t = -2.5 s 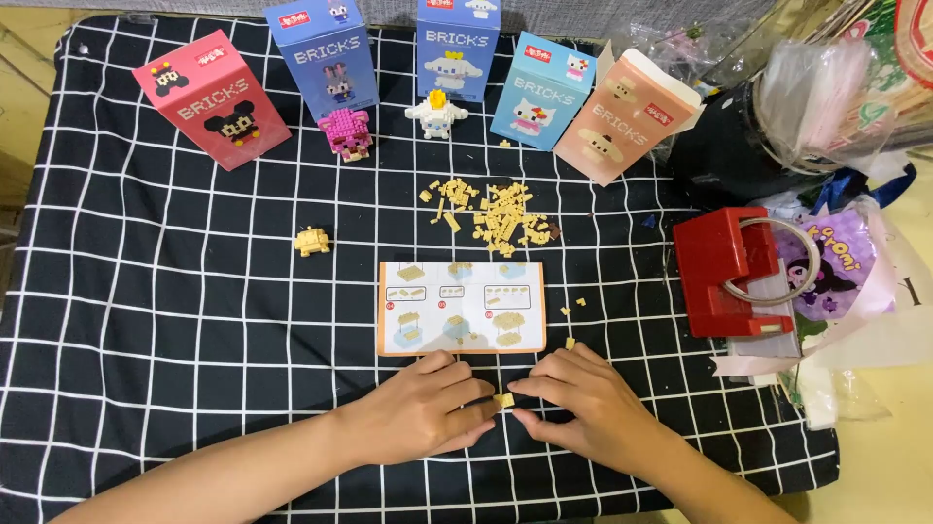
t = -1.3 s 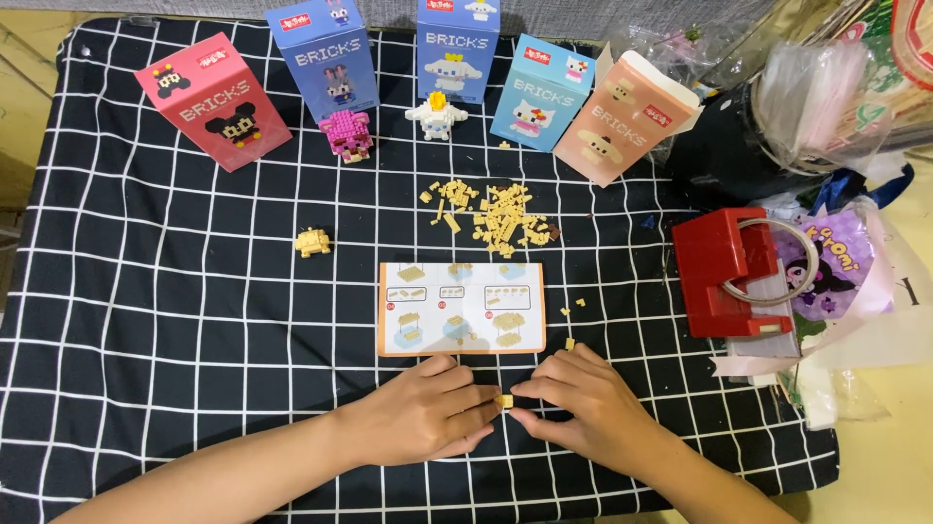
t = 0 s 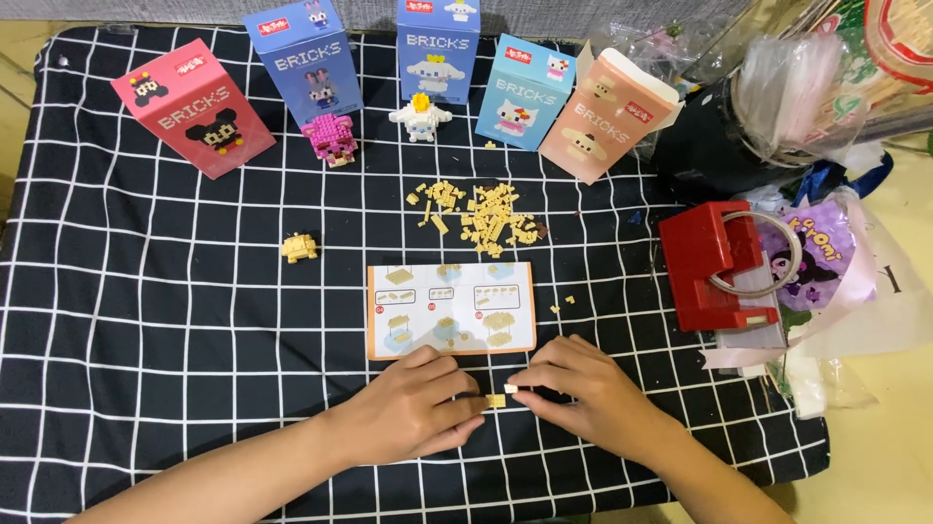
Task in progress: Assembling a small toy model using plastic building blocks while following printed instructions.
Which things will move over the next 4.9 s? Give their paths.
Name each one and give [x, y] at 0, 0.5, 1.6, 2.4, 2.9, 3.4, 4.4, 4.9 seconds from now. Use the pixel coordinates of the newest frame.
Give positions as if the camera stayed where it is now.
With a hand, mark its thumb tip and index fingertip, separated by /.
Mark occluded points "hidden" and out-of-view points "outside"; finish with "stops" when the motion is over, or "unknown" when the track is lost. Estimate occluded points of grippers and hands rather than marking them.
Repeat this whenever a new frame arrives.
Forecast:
small yellow brick: hidden hidden hidden [559, 351] [547, 369] [518, 388] [503, 381] [505, 375]
left hand: [486, 421]/[479, 409] [487, 433]/[496, 400] [485, 435]/[497, 401] [481, 426]/[483, 404] [479, 415]/[462, 404] [478, 411]/[472, 400] stops
right hand: [518, 402]/[511, 385] [514, 393]/[507, 382] [509, 397]/[501, 390] [568, 363]/[558, 349] [552, 385]/[545, 373] [528, 389]/[518, 380] stops

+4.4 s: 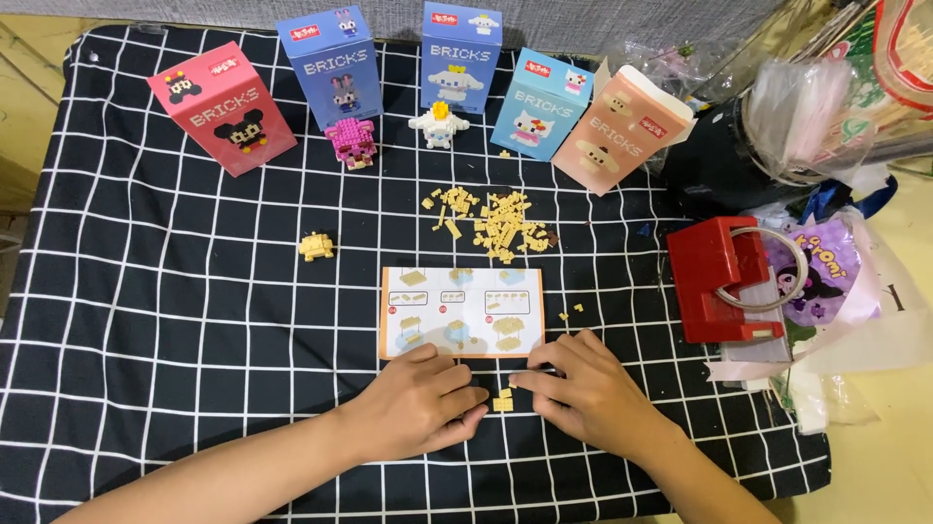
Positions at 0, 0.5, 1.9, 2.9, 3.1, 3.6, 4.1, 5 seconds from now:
left hand: [487, 409]/[484, 397] [486, 410]/[483, 397] [500, 417]/[497, 389] [501, 426]/[499, 385] [494, 421]/[489, 387] [495, 416]/[492, 388] [500, 419]/[494, 392] [498, 423]/[498, 392]
right hand: [533, 385]/[515, 380] [539, 388]/[521, 383] [508, 418]/[507, 392] [507, 421]/[508, 386] [519, 418]/[522, 397] [520, 413]/[520, 407] [511, 418]/[510, 392] [519, 419]/[516, 390]

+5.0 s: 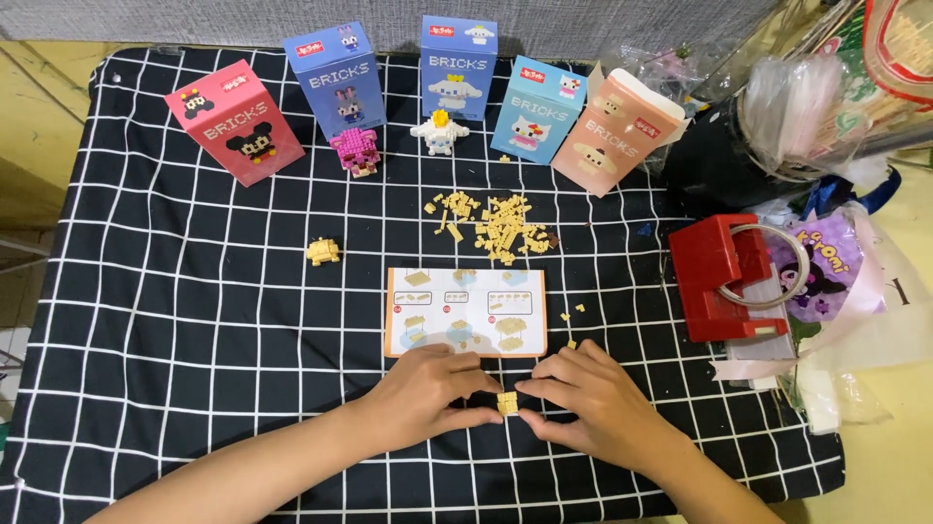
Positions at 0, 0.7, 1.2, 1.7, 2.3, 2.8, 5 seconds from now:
left hand: [500, 421]/[500, 390] [504, 428]/[501, 389] [504, 420]/[500, 391] [504, 419]/[503, 389] [503, 426]/[506, 383] [501, 426]/[486, 407] [514, 450]/[538, 448]
right hand: [520, 417]/[517, 388] [519, 423]/[514, 388] [517, 419]/[516, 393] [519, 419]/[515, 395] [529, 416]/[520, 380] [536, 434]/[528, 420] [588, 387]/[569, 364]

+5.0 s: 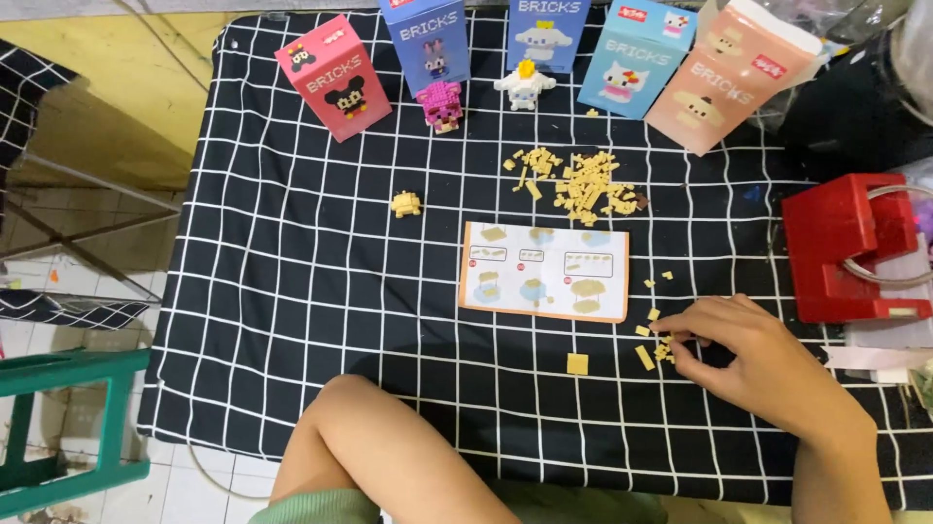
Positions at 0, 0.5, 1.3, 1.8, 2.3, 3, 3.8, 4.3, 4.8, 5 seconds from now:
tiny yellow brick: hidden hidden hidden [614, 348] hidden hidden [597, 365] [589, 365] stops
right hand: [668, 357]/[648, 332] [661, 355]/[648, 339] [653, 349]/[646, 329] [631, 367]/[612, 352] [604, 378]/[603, 370] [616, 381]/[603, 367] [602, 377]/[598, 359] [596, 377]/[588, 355] stops

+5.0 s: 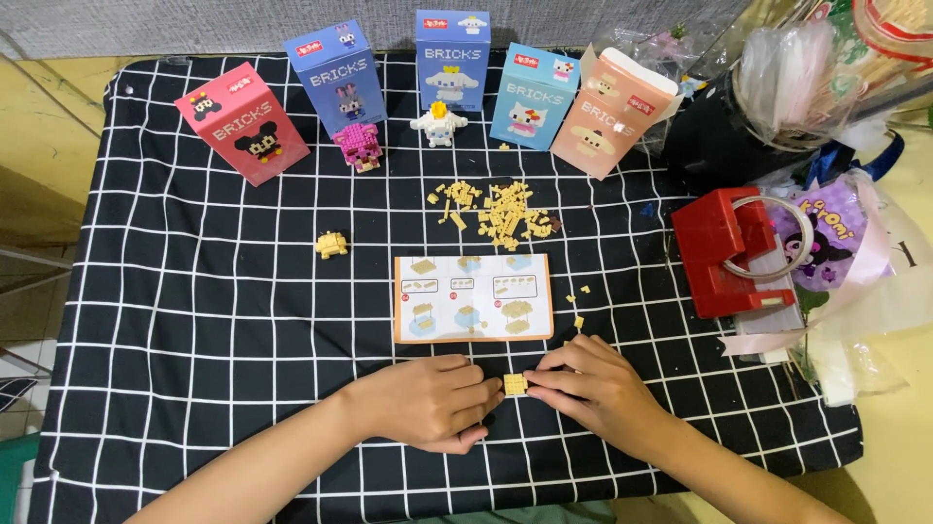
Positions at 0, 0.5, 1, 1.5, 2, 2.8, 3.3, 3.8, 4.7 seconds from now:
left hand: [489, 432]/[498, 397] [508, 406]/[506, 361] [509, 401]/[506, 370] [510, 403]/[506, 370] [510, 401]/[506, 371] [496, 381]/[473, 377] [477, 360]/[446, 382] stops
right hand: [533, 396]/[524, 374] [522, 402]/[518, 366] [521, 400]/[517, 368] [528, 408]/[534, 385] [526, 410]/[530, 381] [610, 338]/[598, 324] [596, 384]/[586, 373] [599, 377]/[591, 367] [552, 375]/[535, 369]

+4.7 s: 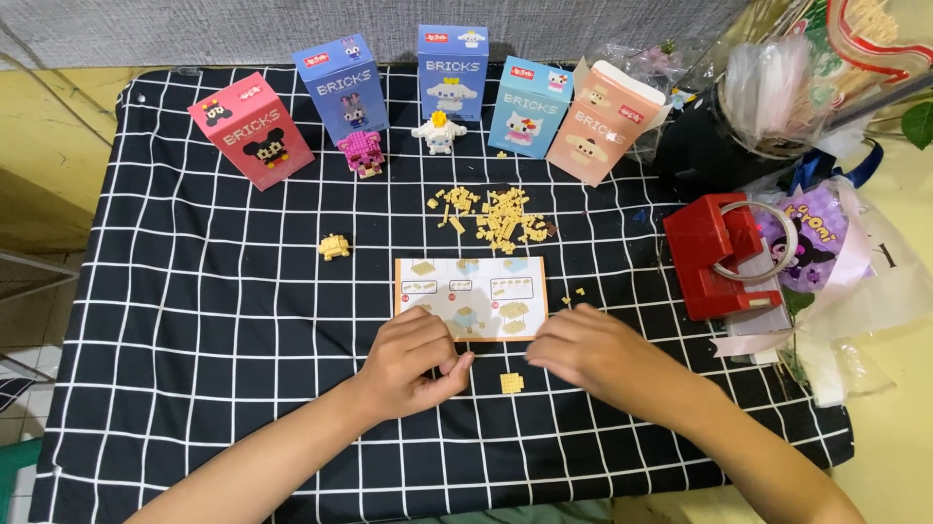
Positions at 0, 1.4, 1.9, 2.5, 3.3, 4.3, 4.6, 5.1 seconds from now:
left hand: [472, 353]/[443, 374] [481, 398]/[495, 378] [488, 394]/[495, 380] [490, 406]/[487, 386] [488, 401]/[497, 379] [489, 406]/[491, 385] [488, 407]/[495, 384] [479, 394]/[454, 391]

